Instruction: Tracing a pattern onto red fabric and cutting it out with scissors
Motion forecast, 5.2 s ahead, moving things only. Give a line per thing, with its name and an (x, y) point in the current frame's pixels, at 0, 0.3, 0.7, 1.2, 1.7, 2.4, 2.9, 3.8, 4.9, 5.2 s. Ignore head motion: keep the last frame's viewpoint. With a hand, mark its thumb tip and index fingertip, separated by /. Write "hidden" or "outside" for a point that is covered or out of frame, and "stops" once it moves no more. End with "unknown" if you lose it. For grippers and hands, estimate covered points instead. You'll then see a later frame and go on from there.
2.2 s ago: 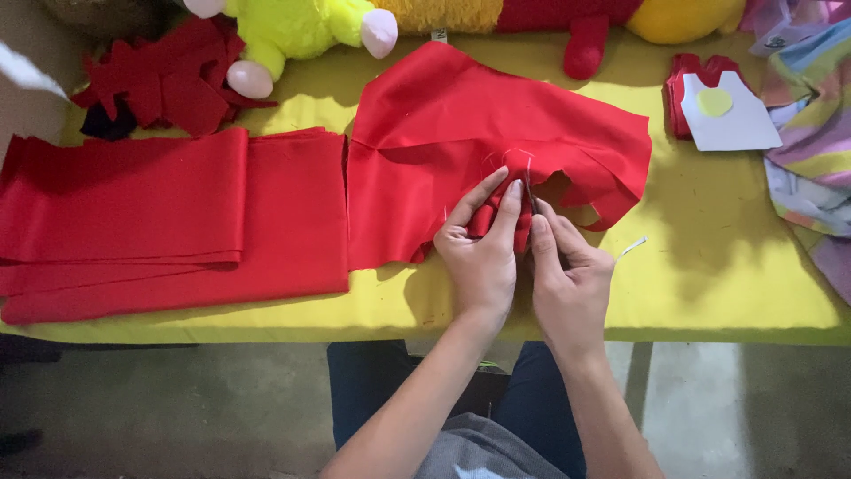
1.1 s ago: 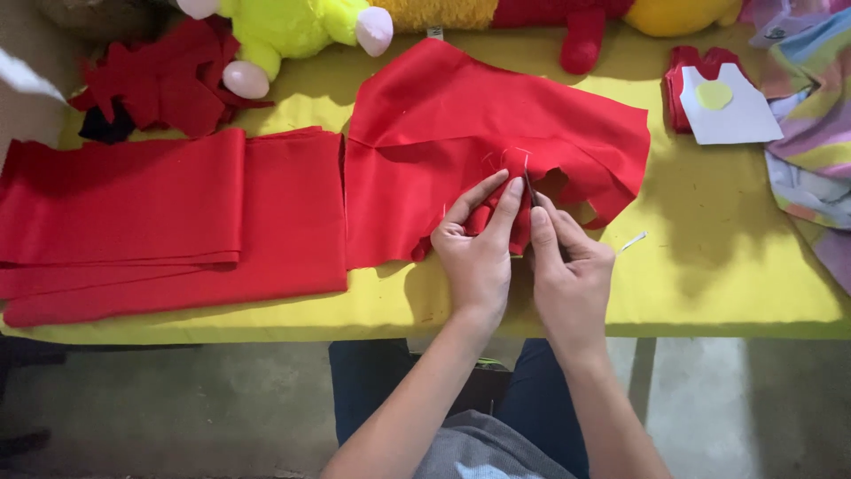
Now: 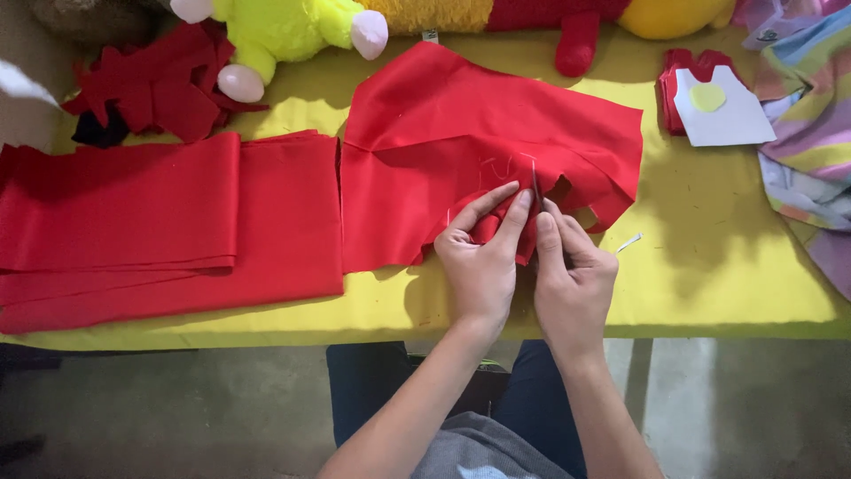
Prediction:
red fabric piece with traced outline: (479, 150) (480, 151) (479, 152) (480, 151) (480, 153) (487, 154) (492, 156) (492, 167) (373, 197) (371, 188)
small dark thread snips: (539, 202) (539, 202) (542, 202) (548, 200) (547, 200) (556, 201) (562, 201) (571, 196) (484, 139) (478, 143)
left hand: (540, 195)/(521, 183) (539, 195)/(519, 184) (545, 198)/(527, 186) (550, 198)/(531, 186) (551, 201)/(533, 189) (561, 208)/(545, 195) (560, 207)/(545, 195) (420, 143)/(358, 115) (419, 73)/(450, 38) (451, 102)/(474, 57)
right hand: (542, 219)/(536, 199) (545, 218)/(533, 202) (547, 220)/(537, 203) (552, 217)/(540, 201) (552, 218)/(543, 205) (556, 213)/(535, 210) (563, 217)/(536, 219) (568, 209)/(551, 205) (485, 142)/(509, 171) (473, 152)/(469, 168)

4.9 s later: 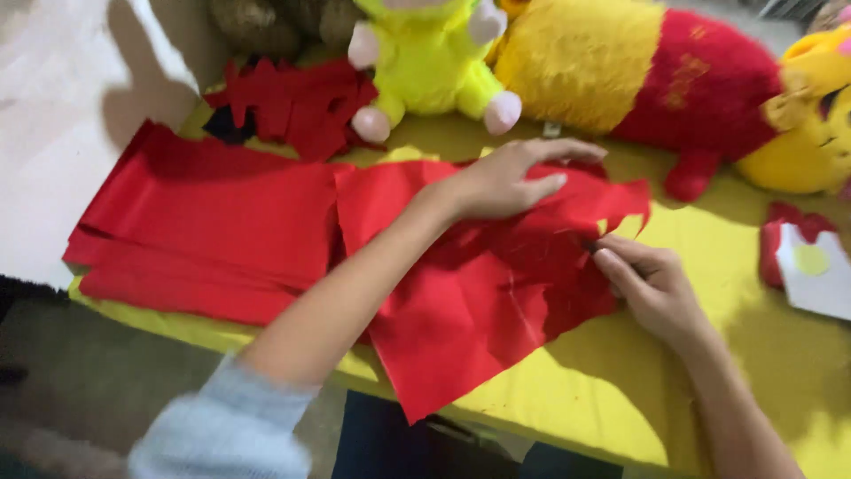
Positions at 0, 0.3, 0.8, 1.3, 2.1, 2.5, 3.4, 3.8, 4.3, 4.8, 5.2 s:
red fabric piece with traced outline: (479, 273) (477, 262) (472, 263) (471, 261) (432, 241) (428, 269) (429, 267) (426, 269) (433, 270) stops
small dark thread snips: (598, 247) (587, 247) (578, 233) (598, 241) (591, 208) (544, 221) (549, 232) (547, 232) (547, 231) (546, 231) (540, 231)
left hand: (565, 177)/(605, 155) (584, 210)/(619, 175) (568, 198)/(572, 199) (531, 161)/(526, 136) (382, 109)/(384, 74) (499, 187)/(525, 155) (483, 221)/(513, 175) (486, 220)/(499, 221) (490, 233)/(508, 218) stops
right hand: (600, 251)/(616, 286) (582, 255)/(570, 267) (570, 234)/(558, 236) (585, 248)/(578, 232) (575, 224)/(555, 215) (529, 232)/(521, 208) (534, 243)/(521, 224) (534, 239)/(521, 224) (526, 236)/(510, 227) (531, 235)/(513, 236) (531, 234)/(514, 236)

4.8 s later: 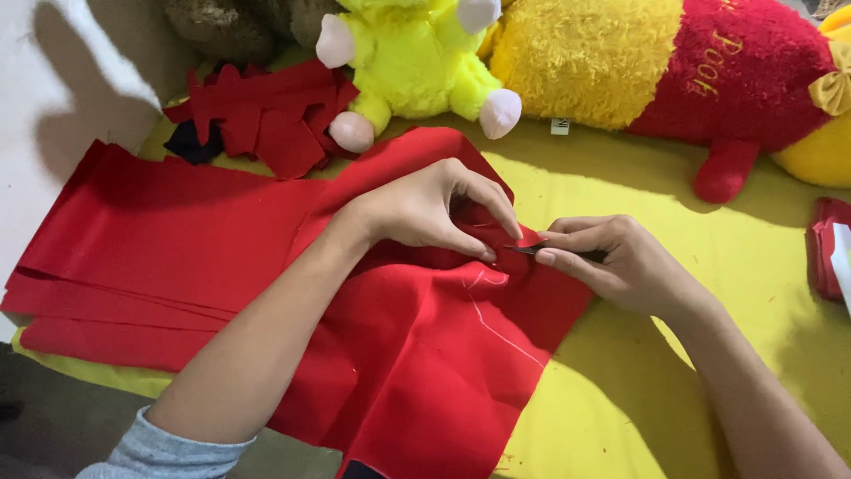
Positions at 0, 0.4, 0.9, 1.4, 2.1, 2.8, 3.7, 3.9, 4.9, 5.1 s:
red fabric piece with traced outline: (432, 303) (431, 306) (427, 307) (430, 307) (432, 305) (432, 311) (484, 256) (508, 239) (548, 229) (553, 236)
small dark thread snips: (558, 250) (551, 250) (547, 252) (546, 250) (544, 248) (615, 199) (699, 180) (706, 212) (740, 269) (757, 271)
left hand: (499, 261)/(521, 242) (496, 263)/(520, 240) (496, 263)/(520, 245) (498, 264)/(522, 242) (501, 263)/(524, 235) (483, 228)/(522, 187) (488, 433)/(405, 438) (483, 391)/(405, 288) (472, 152)/(424, 93) (474, 173)/(470, 117)
right hand: (541, 256)/(519, 257) (541, 255)/(520, 257) (536, 256)/(522, 262) (535, 254)/(529, 270) (534, 252)/(535, 274) (586, 217)/(608, 231) (620, 171)/(675, 198) (643, 195)/(659, 207) (675, 240)/(717, 280) (699, 235)/(739, 273)

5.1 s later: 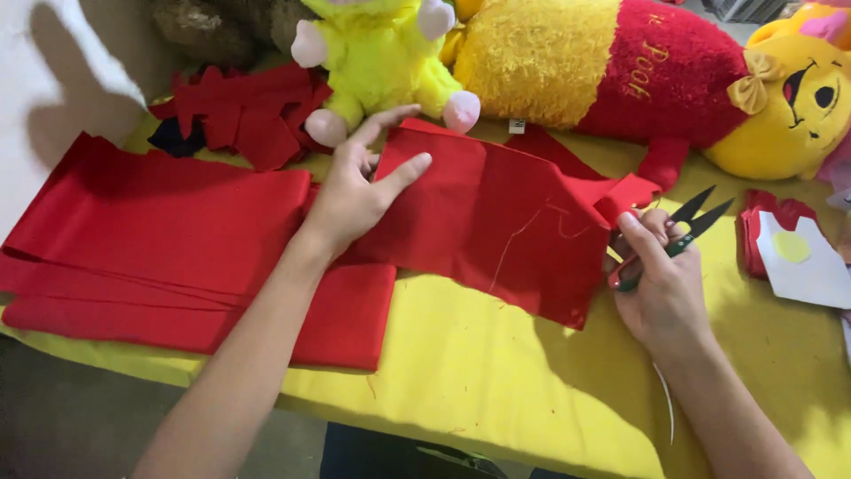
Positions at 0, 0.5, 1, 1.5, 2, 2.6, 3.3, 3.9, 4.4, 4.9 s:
red fabric piece with traced outline: (499, 216) (521, 247) (515, 251) (512, 259) (507, 238) (533, 241) (540, 230) (513, 240) (531, 243) (548, 222)
small dark thread snips: (672, 242) (691, 240) (612, 184) (625, 176) (622, 203) (685, 214) (531, 339) (572, 296) (578, 286) (634, 255)
left hand: (426, 158)/(423, 110) (381, 114)/(425, 217) (516, 172)/(486, 167) (510, 192)/(491, 194) (486, 137)/(482, 128) (554, 186)/(520, 149) (521, 203)/(532, 141) (498, 265)/(443, 269) (512, 306)/(468, 231) (460, 195)/(450, 148)
right hand: (625, 214)/(657, 245) (642, 233)/(659, 247) (584, 201)/(622, 209) (569, 158)/(625, 190) (556, 228)/(617, 223) (616, 206)/(675, 231) (491, 309)/(530, 316) (572, 283)/(588, 279) (556, 269)/(598, 288) (609, 224)/(638, 260)

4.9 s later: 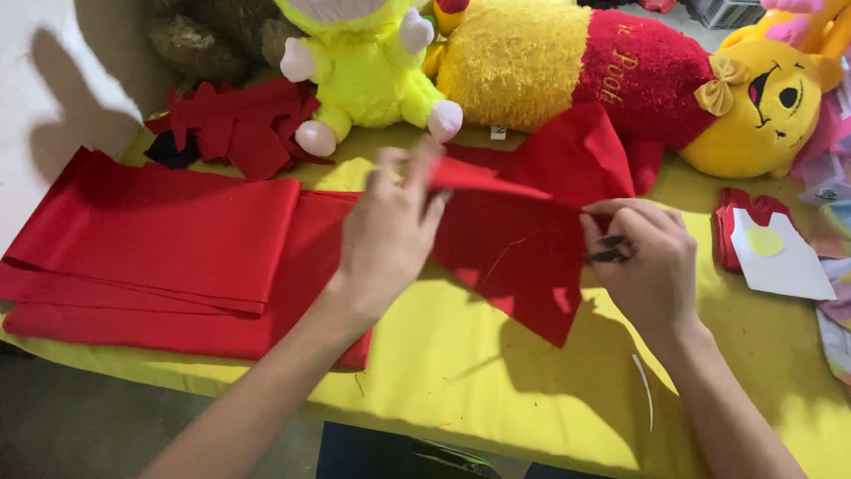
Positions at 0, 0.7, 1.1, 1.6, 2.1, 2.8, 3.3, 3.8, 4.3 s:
red fabric piece with traced outline: (529, 220) (519, 212) (490, 243) (486, 198) (482, 192) (469, 198) (469, 198) (467, 207) (473, 203)
small dark thread snips: (612, 249) (672, 197) (624, 267) (545, 272) (563, 274) (519, 297) (526, 282) stops
left hand: (446, 195)/(435, 151) (510, 298)/(458, 277) (424, 250)/(444, 232) (454, 239)/(476, 218) (481, 239)/(468, 218) (476, 228)/(462, 207) (491, 240)/(467, 205) (488, 250)/(462, 212) (496, 250)/(476, 216)
right hand: (588, 220)/(615, 253) (606, 172)/(651, 216) (588, 226)/(627, 286) (516, 255)/(493, 266) (525, 247)/(511, 245) (517, 271)/(494, 319) (533, 263)/(508, 293) (526, 261)/(508, 288) (523, 264)/(515, 301)

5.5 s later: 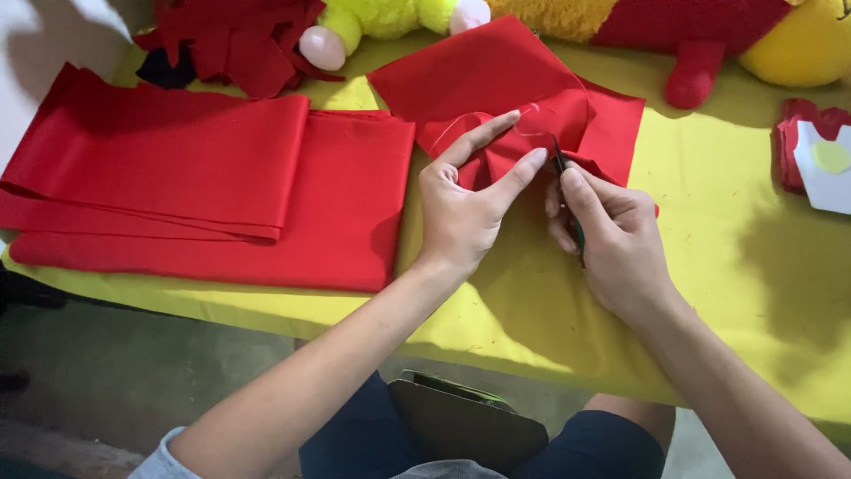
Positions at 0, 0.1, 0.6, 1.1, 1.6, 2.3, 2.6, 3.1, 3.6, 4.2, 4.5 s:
red fabric piece with traced outline: (512, 101) (511, 101) (509, 100) (512, 103) (524, 107) (529, 105) (528, 111) (532, 105) (532, 103) (538, 106) (538, 105)
small dark thread snips: (568, 193) (566, 192) (567, 184) (574, 189) (582, 186) stops
left hand: (540, 155)/(516, 116) (541, 153)/(516, 116) (543, 156)/(519, 117) (544, 159)/(524, 116) (552, 172)/(539, 113) (547, 175)/(548, 129) (550, 180)/(546, 125) (554, 181)/(550, 125) stops
right hand: (567, 174)/(552, 218) (566, 173)/(553, 215) (568, 174)/(555, 216) (575, 170)/(557, 216) (586, 172)/(561, 204) (585, 177)/(591, 220) (589, 185)/(578, 222) (591, 184)/(584, 227) (582, 189)/(591, 233) stops

